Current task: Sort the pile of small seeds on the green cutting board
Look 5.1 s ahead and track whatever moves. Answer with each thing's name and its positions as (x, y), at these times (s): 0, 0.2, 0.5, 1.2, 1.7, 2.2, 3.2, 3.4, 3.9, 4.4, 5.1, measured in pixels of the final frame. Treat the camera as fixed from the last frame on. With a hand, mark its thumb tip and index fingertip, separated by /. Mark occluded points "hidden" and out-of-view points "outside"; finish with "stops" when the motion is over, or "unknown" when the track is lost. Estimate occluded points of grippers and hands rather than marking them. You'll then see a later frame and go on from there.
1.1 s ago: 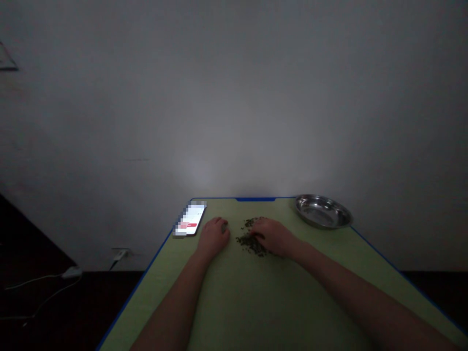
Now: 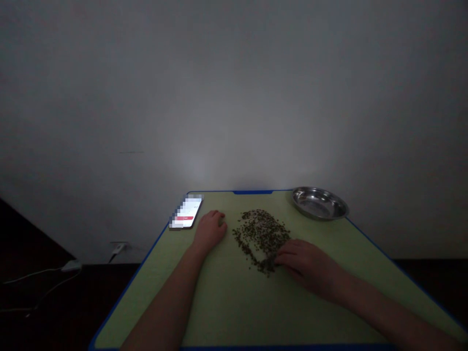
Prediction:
clear plastic protractor: (275, 261) (279, 263) (291, 260) (290, 274) (276, 248) (273, 227) (284, 237) (295, 233) (311, 245) (316, 248) (322, 254)
right hand: (285, 263)/(274, 267) (290, 267)/(279, 269) (300, 262)/(288, 262) (293, 271)/(284, 273) (277, 244)/(271, 244) (276, 224)/(272, 223) (287, 236)/(281, 235) (294, 233)/(289, 232) (307, 239)/(304, 243) (311, 241)/(308, 245) (314, 243)/(312, 247)

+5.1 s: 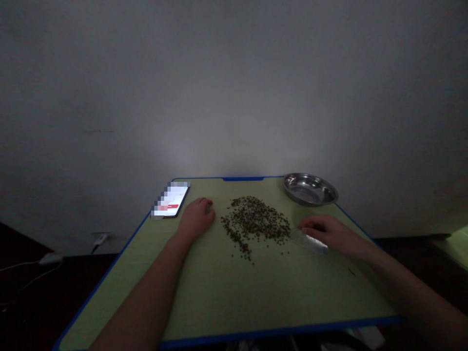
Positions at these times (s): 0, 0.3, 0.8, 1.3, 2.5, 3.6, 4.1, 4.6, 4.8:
clear plastic protractor: (309, 239) (307, 242) (305, 239) (304, 241) (303, 246) (297, 242) (288, 242) (290, 244) (291, 246)
right hand: (302, 229)/(300, 233) (301, 230)/(298, 234) (299, 227)/(295, 231) (298, 229)/(294, 231) (297, 234)/(294, 238) (289, 230)/(287, 234) (280, 230)/(278, 233) (282, 231)/(280, 234) (285, 234)/(282, 238)

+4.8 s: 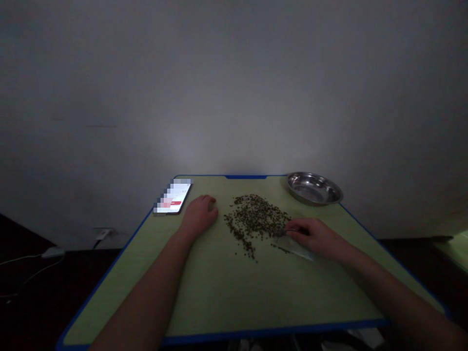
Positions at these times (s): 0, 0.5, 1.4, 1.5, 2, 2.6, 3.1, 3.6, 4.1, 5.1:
clear plastic protractor: (295, 245) (292, 248) (282, 280) (282, 282) (283, 293) (281, 304) (280, 309) (277, 313) (276, 312) (289, 253)
right hand: (289, 233)/(285, 236) (286, 237)/(282, 240) (276, 267)/(273, 270) (275, 269)/(273, 271) (274, 280)/(271, 281) (271, 291)/(269, 292) (271, 295)/(266, 297) (268, 299)/(264, 301) (270, 297)/(265, 301) (288, 246)/(287, 252)

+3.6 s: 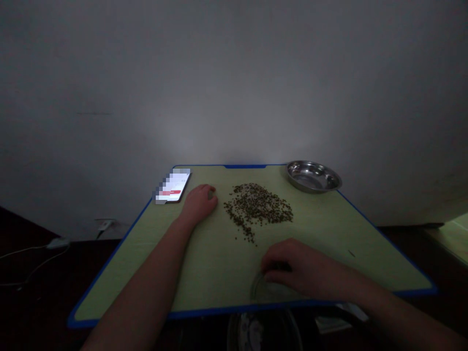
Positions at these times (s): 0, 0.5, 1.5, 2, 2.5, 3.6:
clear plastic protractor: (274, 290) (274, 289) (286, 237) (278, 216) (268, 201) (277, 210)
pile of small seeds: (257, 207) (257, 207) (257, 207) (250, 206) stops
right hand: (266, 278)/(262, 280) (268, 276)/(263, 280) (285, 230)/(284, 236) (277, 211)/(277, 215) (266, 195)/(266, 197) (275, 204)/(277, 209)

